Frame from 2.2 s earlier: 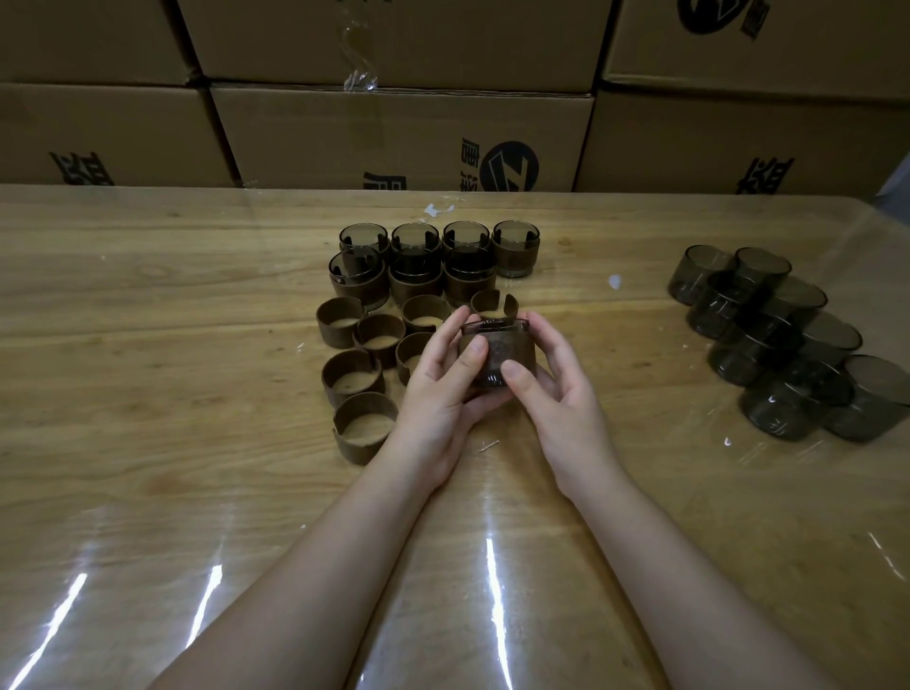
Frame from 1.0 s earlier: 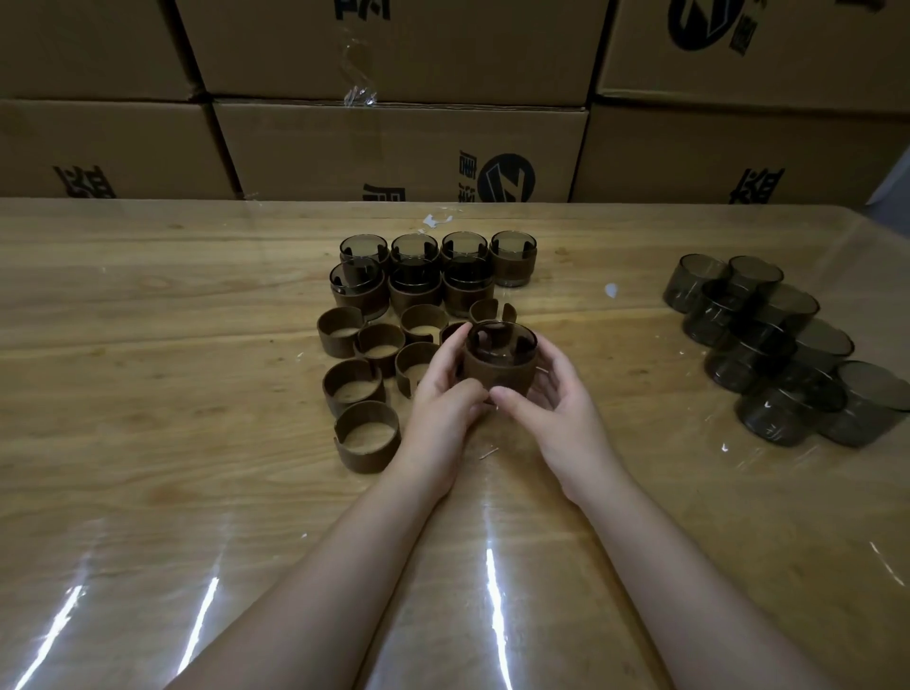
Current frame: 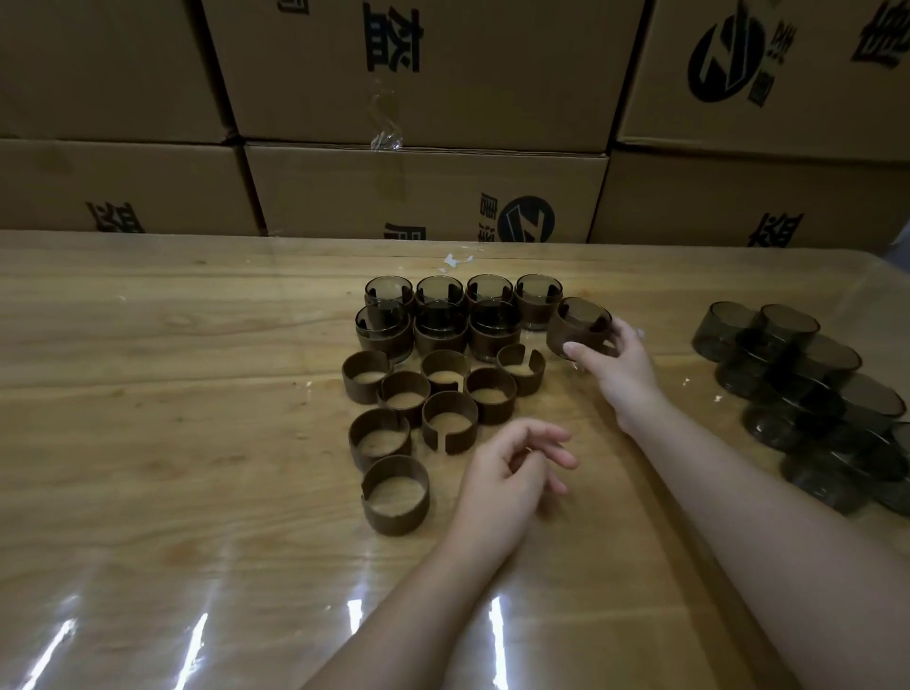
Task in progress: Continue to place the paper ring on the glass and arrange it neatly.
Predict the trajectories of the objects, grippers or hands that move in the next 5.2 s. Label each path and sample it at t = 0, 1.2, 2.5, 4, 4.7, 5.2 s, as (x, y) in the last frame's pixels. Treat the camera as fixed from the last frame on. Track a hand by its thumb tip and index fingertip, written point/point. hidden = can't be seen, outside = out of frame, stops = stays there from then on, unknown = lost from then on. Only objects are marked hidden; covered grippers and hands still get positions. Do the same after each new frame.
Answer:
smoked glass with brown sleeve: (580, 329) (548, 329) stops
brown paper ring: (380, 438) (380, 438) (380, 438) (451, 459) (457, 448) hidden
brown paper ring: (404, 397) (404, 397) (411, 404) (480, 499) (484, 491) (513, 476)
brown paper ring: (365, 376) (365, 376) (385, 373) (559, 432) stops
brown paper ring: (489, 394) (489, 394) (484, 434) (564, 482) stops
brown paper ring: (519, 368) (519, 368) hidden (642, 474) (660, 483) (660, 483)
brown paper ring: (444, 371) (444, 371) hidden (684, 362) (681, 349) (661, 416)
left hand: (535, 454)/(570, 437) (541, 460)/(578, 442) (580, 549)/(599, 558) (497, 463)/(500, 438) (505, 452)/(502, 435) (540, 445)/(525, 444)
right hand: (568, 343)/(599, 312) (538, 347)/(574, 308) (388, 433)/(396, 377) (641, 398)/(641, 364) (689, 358)/(685, 330) (699, 415)/(695, 388)

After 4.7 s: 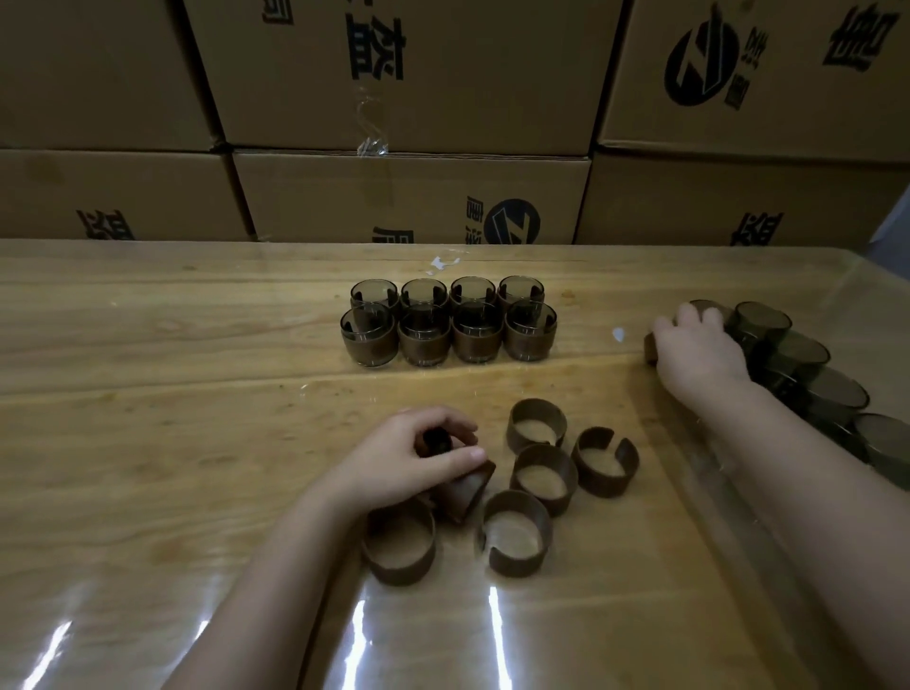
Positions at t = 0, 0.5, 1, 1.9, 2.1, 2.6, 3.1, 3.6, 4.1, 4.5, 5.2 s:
smoked glass cup: (809, 462) (809, 462) (820, 455) (528, 371) (507, 388) (485, 396) (477, 398) (471, 385) (471, 387) (481, 401) (437, 375)
brown paper ring: (435, 445) hidden hidden (402, 460) stops
brown paper ring: (462, 487) (495, 475) (493, 471) (488, 494) stops
brown paper ring: (655, 347) (628, 411) stops
left hand: (483, 449)/(481, 433) (515, 441)/(504, 441) (519, 455)/(499, 423) (497, 368)/(489, 336) (485, 375)/(490, 351) (477, 366)/(498, 377) (438, 356)/(497, 411) (447, 350)/(486, 379) (463, 359)/(446, 369) (476, 368)/(477, 373) (407, 361)/(446, 374)
right hand: (667, 355)/(663, 329) (672, 410)/(669, 384) (798, 448)/(787, 407) (539, 360)/(556, 322) (508, 393)/(526, 351) (482, 417)/(499, 344) (506, 410)/(506, 359) (523, 400)/(496, 395) (495, 404)/(494, 346) (492, 399)/(490, 341) (483, 414)/(483, 352)

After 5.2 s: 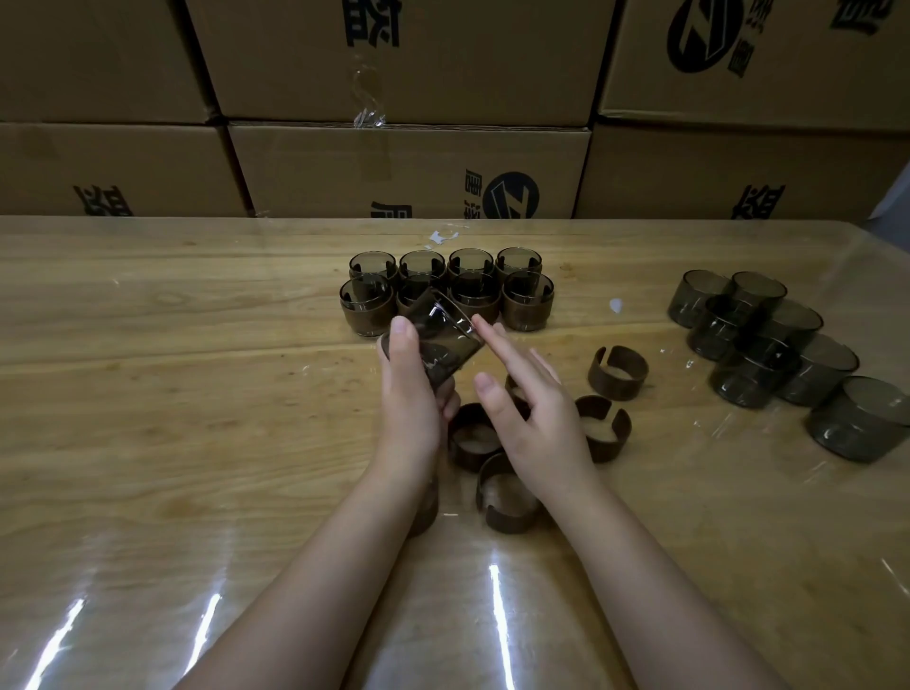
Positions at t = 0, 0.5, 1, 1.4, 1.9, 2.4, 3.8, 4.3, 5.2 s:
smoked glass cup: (434, 337) (432, 334) (490, 364) (504, 362) (523, 347) (511, 359) (517, 366) (481, 373) (497, 385)
left hand: (404, 322)/(443, 339) (429, 315)/(419, 318) (502, 360)/(487, 345) (502, 350)/(488, 324) (506, 359)/(499, 317) (484, 354)/(480, 315) (511, 353)/(523, 319) (461, 337)/(479, 324) (480, 333)/(517, 361)
right hand: (478, 371)/(479, 314) (476, 375)/(477, 318) (518, 344)/(500, 305) (512, 345)/(515, 326) (560, 327)/(546, 313) (504, 350)/(524, 323) (533, 347)/(526, 334) (455, 386)/(480, 328) (486, 370)/(492, 351)

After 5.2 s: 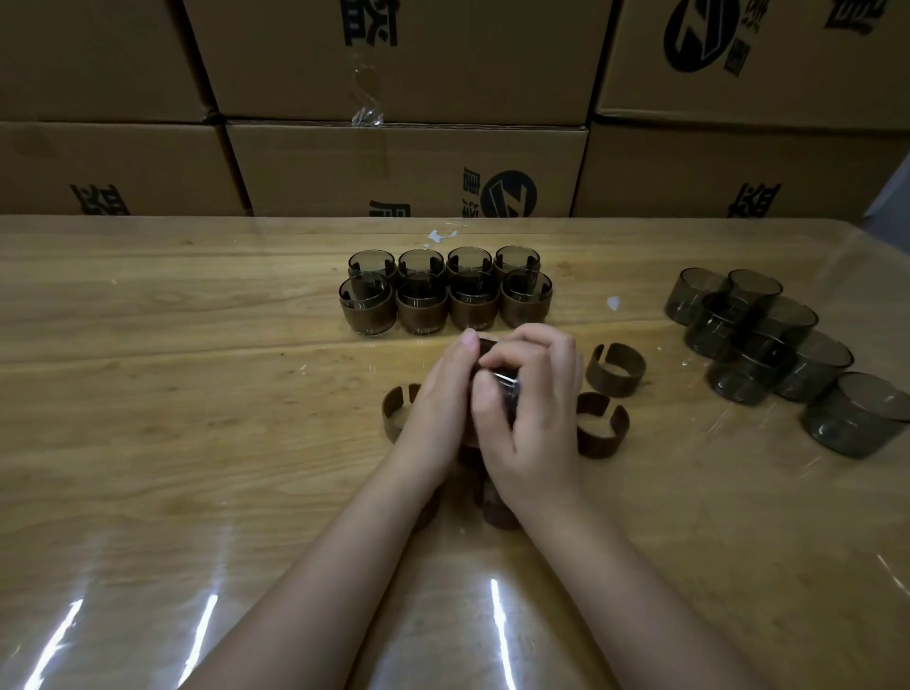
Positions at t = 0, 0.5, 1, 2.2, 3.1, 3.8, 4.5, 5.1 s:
smoked glass cup: (496, 381) (515, 376) (485, 368) (476, 340) (487, 335) (502, 341) (506, 353) (516, 358)
brown paper ring: (614, 368) (614, 368) (614, 368) (612, 369) (613, 338) (524, 366) stops
left hand: (480, 330)/(516, 357) (524, 371)/(507, 323) (476, 338)/(497, 333) (477, 335)/(463, 320) (499, 350)/(472, 327) (526, 402)/(494, 304) (537, 384)/(509, 315) (544, 387)/(514, 320)
right hand: (486, 366)/(491, 348) (542, 334)/(507, 324) (459, 365)/(483, 323) (633, 370)/(610, 350) (637, 309)/(612, 303) (553, 329)/(526, 317) (551, 331)/(517, 315) (565, 330)/(525, 328)

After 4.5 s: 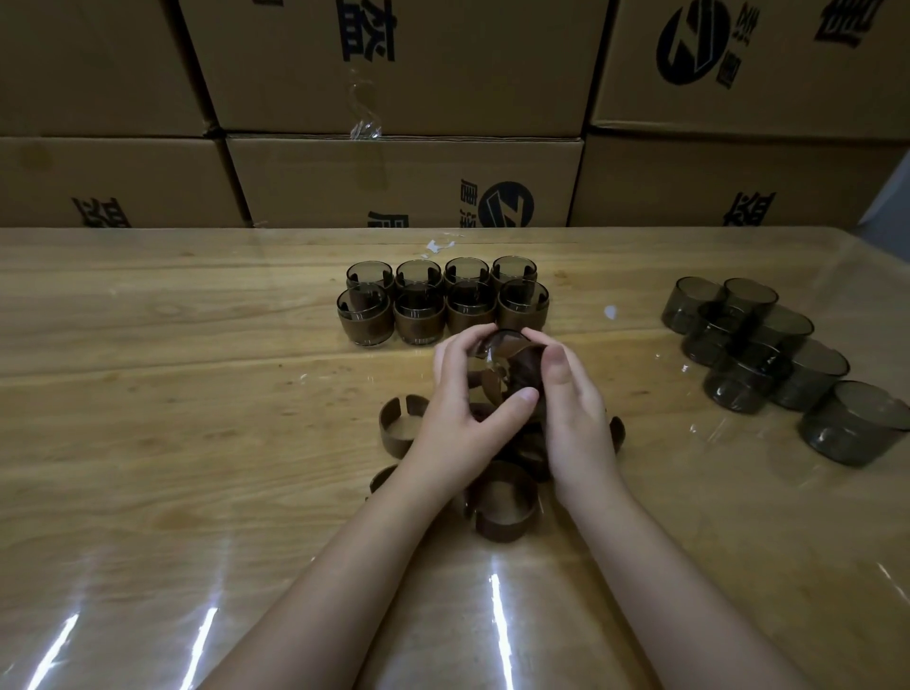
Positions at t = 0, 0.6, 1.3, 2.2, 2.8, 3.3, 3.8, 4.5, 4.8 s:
smoked glass cup: (502, 364) (512, 370) (521, 375) (529, 385) (496, 345) stops
brown paper ring: (518, 374) (521, 377) (528, 377) (535, 385) (494, 379) stops
left hand: (533, 395)/(505, 327) (540, 398)/(510, 332) (541, 398)/(511, 335) (556, 404)/(532, 337) (468, 328)/(478, 317) (457, 330)/(487, 338) (446, 330)/(483, 336) (454, 335)/(482, 340) (455, 337)/(483, 340)
right hand: (546, 342)/(513, 327) (561, 341)/(521, 339) (568, 349)/(530, 342) (570, 356)/(528, 357) (536, 333)/(502, 339) (533, 348)/(528, 336) (531, 349)/(533, 328) (527, 351)/(520, 330) (525, 348)/(519, 320)

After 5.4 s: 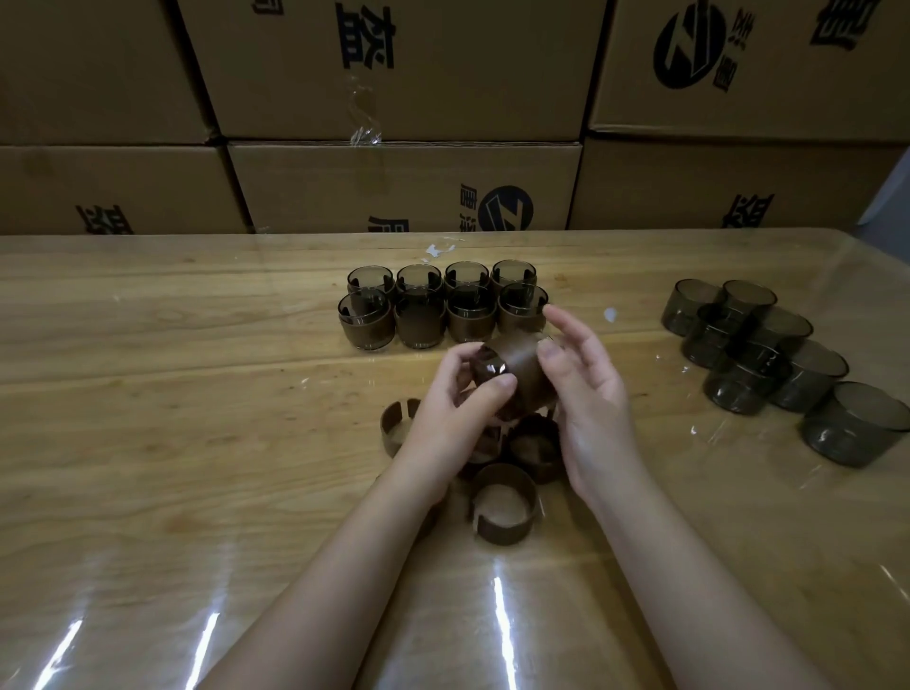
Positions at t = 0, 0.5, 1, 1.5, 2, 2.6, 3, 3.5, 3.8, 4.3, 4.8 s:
smoked glass cup: (513, 373) (487, 347) (502, 348) (504, 354) (501, 344) (500, 337) (503, 338) (501, 339) (480, 331) (340, 355) (371, 359)
brown paper ring: (520, 370) (487, 343) (502, 347) (504, 352) (501, 344) (500, 337) (503, 338) (501, 344) (480, 348) (341, 365) (371, 370)
left hand: (514, 382)/(500, 349) (482, 366)/(474, 320) (495, 378)/(475, 314) (505, 379)/(484, 312) (495, 370)/(470, 312) (491, 361)/(467, 314) (498, 363)/(474, 315) (494, 358)/(472, 319) (489, 361)/(459, 301) (354, 357)/(323, 336) (380, 375)/(341, 337)
right hand: (535, 345)/(541, 307) (504, 379)/(519, 318) (519, 374)/(534, 312) (516, 372)/(531, 317) (513, 371)/(534, 317) (499, 372)/(528, 323) (507, 374)/(542, 313) (504, 380)/(544, 310) (493, 379)/(522, 312) (657, 356)/(639, 347) (638, 354)/(620, 352)

